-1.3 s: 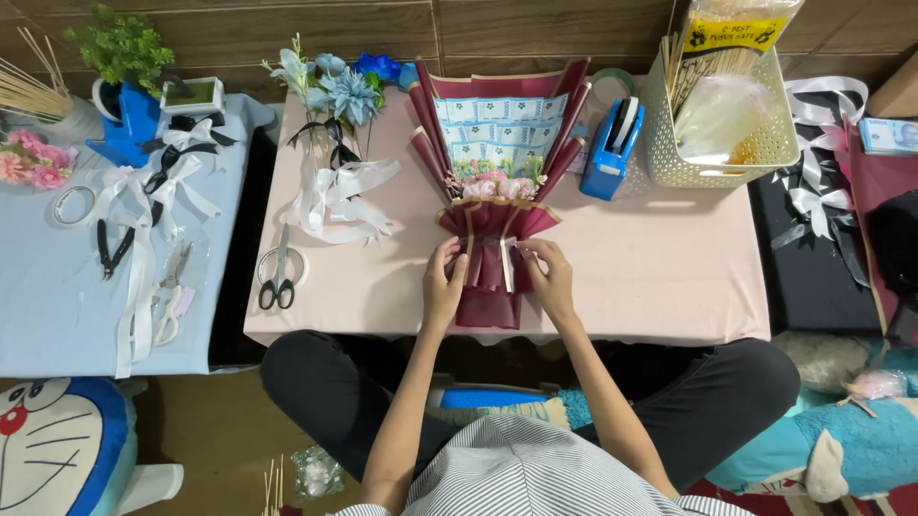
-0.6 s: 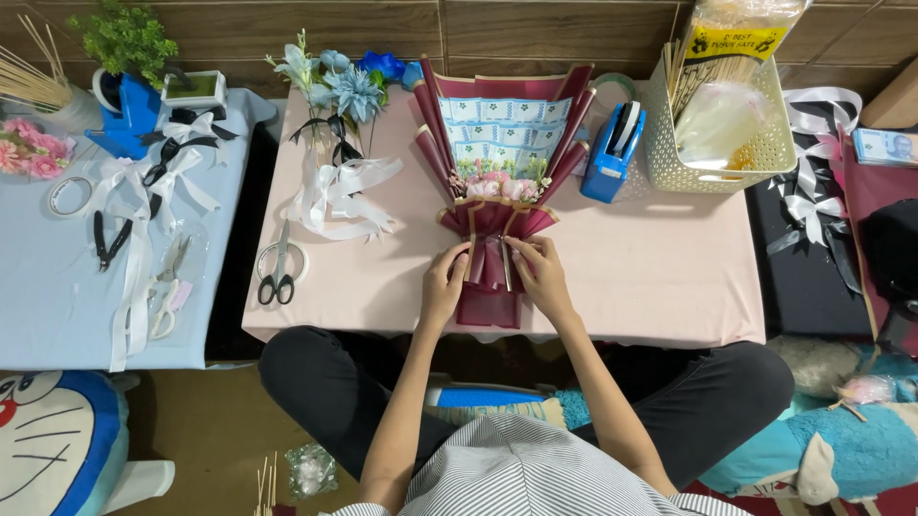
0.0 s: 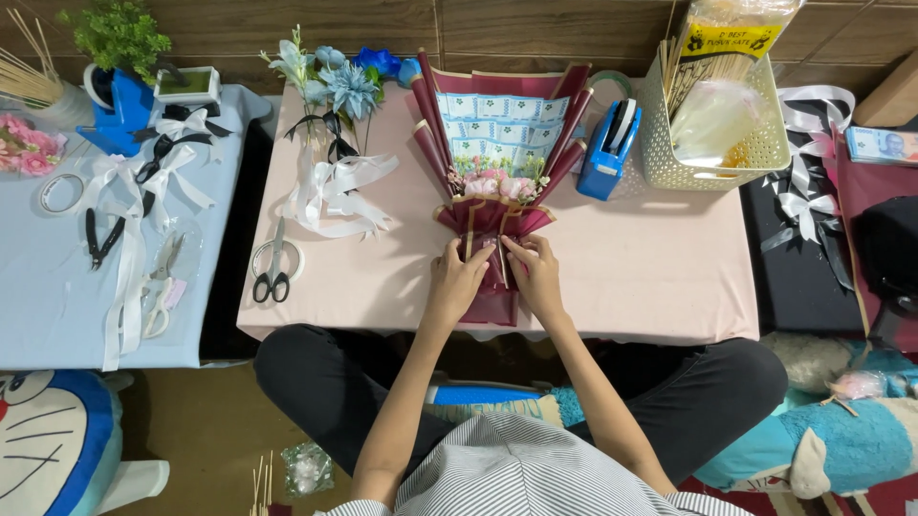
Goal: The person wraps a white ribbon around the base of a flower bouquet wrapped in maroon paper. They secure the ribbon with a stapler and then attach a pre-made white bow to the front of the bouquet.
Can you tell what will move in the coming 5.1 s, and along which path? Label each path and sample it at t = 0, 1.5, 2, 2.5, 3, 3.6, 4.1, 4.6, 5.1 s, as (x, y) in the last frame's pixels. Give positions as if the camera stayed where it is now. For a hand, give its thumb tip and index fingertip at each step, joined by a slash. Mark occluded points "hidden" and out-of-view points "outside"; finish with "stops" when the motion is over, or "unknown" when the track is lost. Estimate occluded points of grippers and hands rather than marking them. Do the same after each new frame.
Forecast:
white ribbon strip: (333, 228) (333, 228) (333, 228) (333, 228) (333, 228) (333, 228) (299, 216) (404, 258) (460, 257)
left hand: (486, 265)/(492, 247) (479, 260)/(486, 235) (437, 248)/(445, 237) (434, 247)/(456, 242) (445, 253)/(460, 239) (344, 245)/(348, 234) (306, 234)/(303, 228) (403, 262)/(373, 231) (463, 273)/(429, 233)
right hand: (509, 255)/(502, 236) (534, 254)/(521, 236) (554, 245)/(544, 237) (532, 253)/(517, 242) (536, 249)/(519, 237) (549, 252)/(537, 233) (547, 249)/(535, 235) (574, 245)/(568, 226) (483, 280)/(484, 281)

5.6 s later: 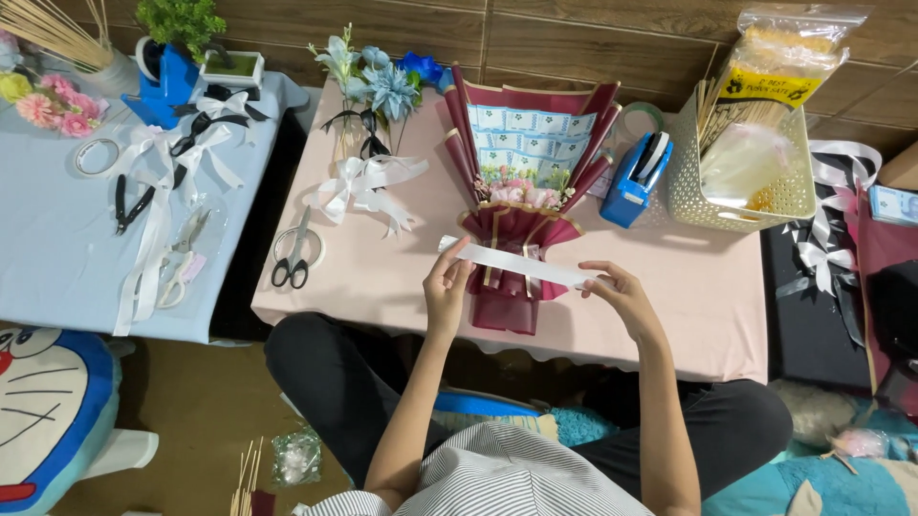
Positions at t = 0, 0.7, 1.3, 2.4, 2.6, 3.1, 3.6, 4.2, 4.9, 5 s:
white ribbon strip: (516, 264) (540, 257) (537, 260) (522, 257) (519, 259) (511, 253) (514, 254) (544, 265) (672, 238) (664, 246)
left hand: (468, 262)/(464, 239) (456, 261)/(450, 247) (473, 251)/(460, 229) (452, 263)/(453, 246) (462, 265)/(462, 239) (476, 248)/(465, 219) (493, 250)/(476, 212) (536, 250)/(541, 226) (510, 256)/(473, 237) (521, 255)/(475, 240)
right hand: (582, 282)/(579, 263) (562, 262)/(560, 247) (550, 260)/(552, 248) (538, 262)/(537, 250) (535, 263)/(535, 251) (520, 264)/(528, 238) (523, 259)/(526, 259) (550, 269)/(531, 261) (669, 242)/(667, 225) (666, 245)/(663, 229)

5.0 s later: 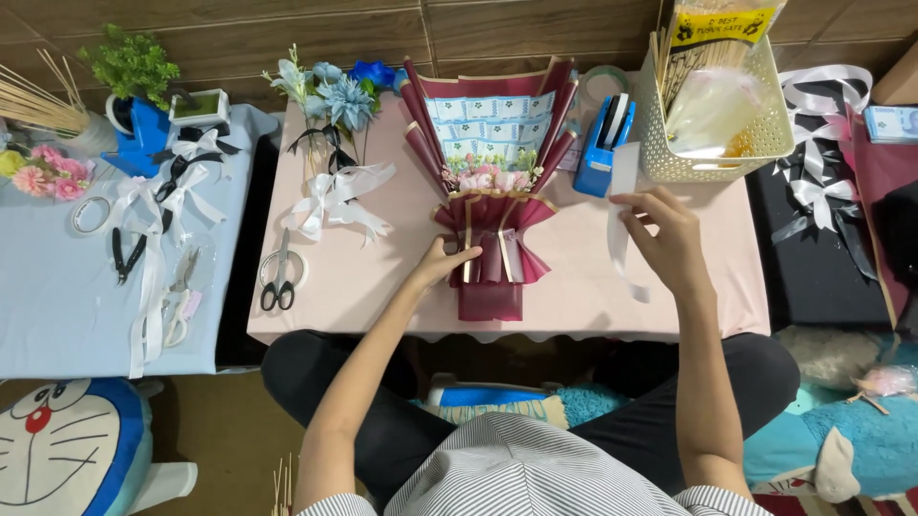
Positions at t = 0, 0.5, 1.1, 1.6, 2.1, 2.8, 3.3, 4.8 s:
maroon-wrapped flower bouquet: (489, 182) (481, 177) (483, 177) (460, 178) (443, 170) (492, 166) (504, 177) (510, 181)
white ribbon strip: (620, 215) (544, 231) (556, 263) (542, 251) (541, 248) (583, 263) (583, 263) (542, 233)
left hand: (485, 247)/(446, 238) (466, 236)/(474, 243) (472, 233)/(480, 240) (439, 240)/(460, 239) (419, 242)/(440, 231) (479, 239)/(484, 233) (473, 229)/(475, 252) (451, 224)/(426, 192)
right hand: (619, 214)/(612, 199) (554, 233)/(558, 184) (502, 223)/(508, 196) (524, 223)/(536, 176) (494, 234)/(494, 230) (533, 223)/(516, 237) (518, 237)/(522, 241) (561, 233)/(584, 197)

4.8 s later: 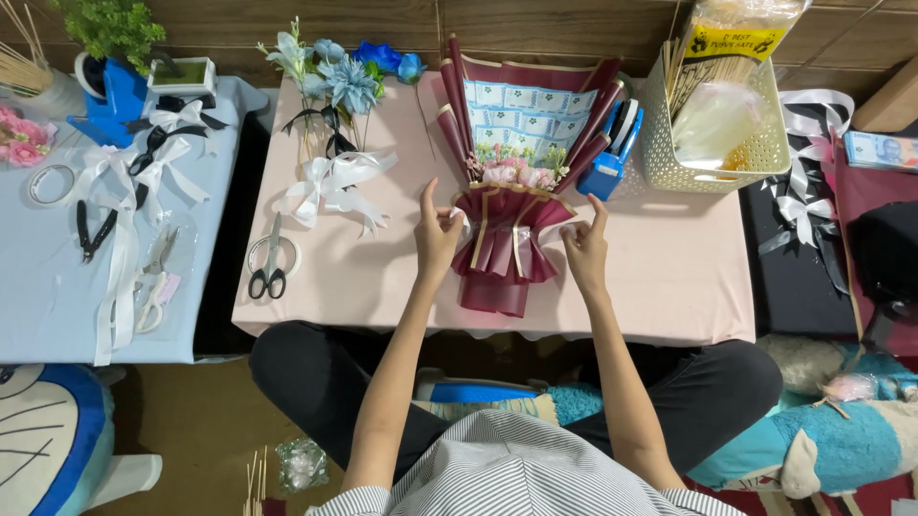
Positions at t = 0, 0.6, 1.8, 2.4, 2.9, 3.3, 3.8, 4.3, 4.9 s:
white ribbon strip: (552, 231) (550, 230) (525, 229) (517, 226) (520, 224) (509, 226) stops
left hand: (458, 216)/(434, 182) (438, 213)/(414, 174) (505, 227)/(478, 184) (520, 244)/(510, 205) (520, 244)/(514, 217) (522, 243)/(515, 214) (518, 248)/(513, 213) (508, 240)/(499, 212) (483, 224)/(475, 225)
right hand: (566, 232)/(592, 198) (585, 227)/(632, 196) (534, 226)/(583, 189) (529, 226)/(581, 191) (536, 230)/(543, 206) (538, 236)/(526, 230) (509, 228)/(516, 226) stops

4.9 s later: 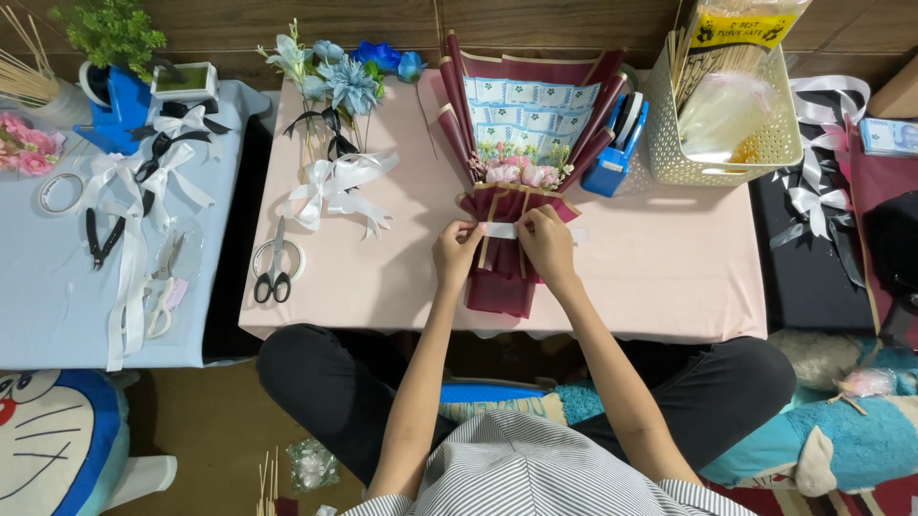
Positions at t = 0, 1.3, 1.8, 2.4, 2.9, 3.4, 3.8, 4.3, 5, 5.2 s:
left hand: (484, 225)/(476, 227) (488, 222)/(462, 207) (506, 230)/(472, 210) (506, 230)/(471, 210) (507, 231)/(470, 210) (507, 234)/(509, 193) stops

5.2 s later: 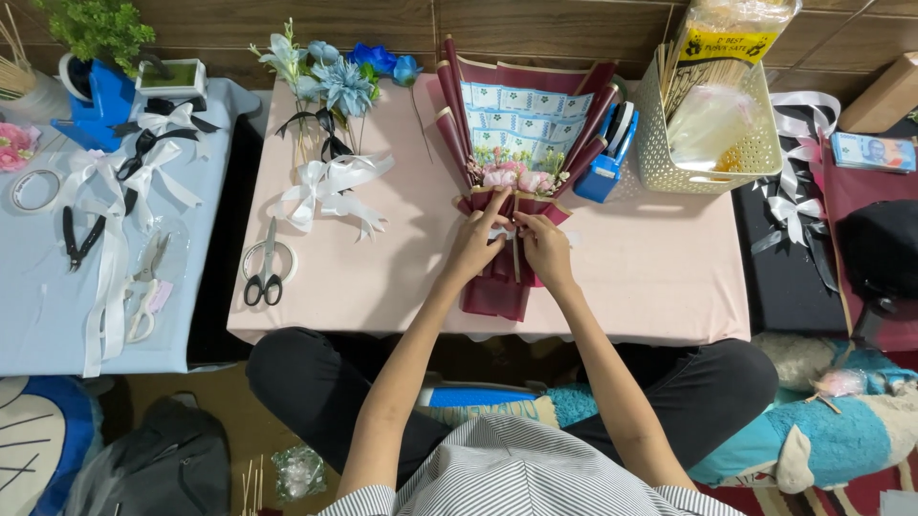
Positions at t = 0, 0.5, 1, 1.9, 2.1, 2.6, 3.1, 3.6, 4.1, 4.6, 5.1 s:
white ribbon strip: (501, 234) (502, 233) (500, 232) (547, 237) (546, 238) (549, 238) stops
right hand: (529, 233)/(515, 213) (531, 233)/(515, 210) (532, 232)/(516, 210) (596, 202)/(586, 204) (567, 218)/(560, 220) (582, 230)/(574, 227) (611, 156)/(610, 160) (608, 153)/(609, 159) (599, 177)/(599, 181) (594, 177)/(595, 181) (603, 200)/(606, 202)

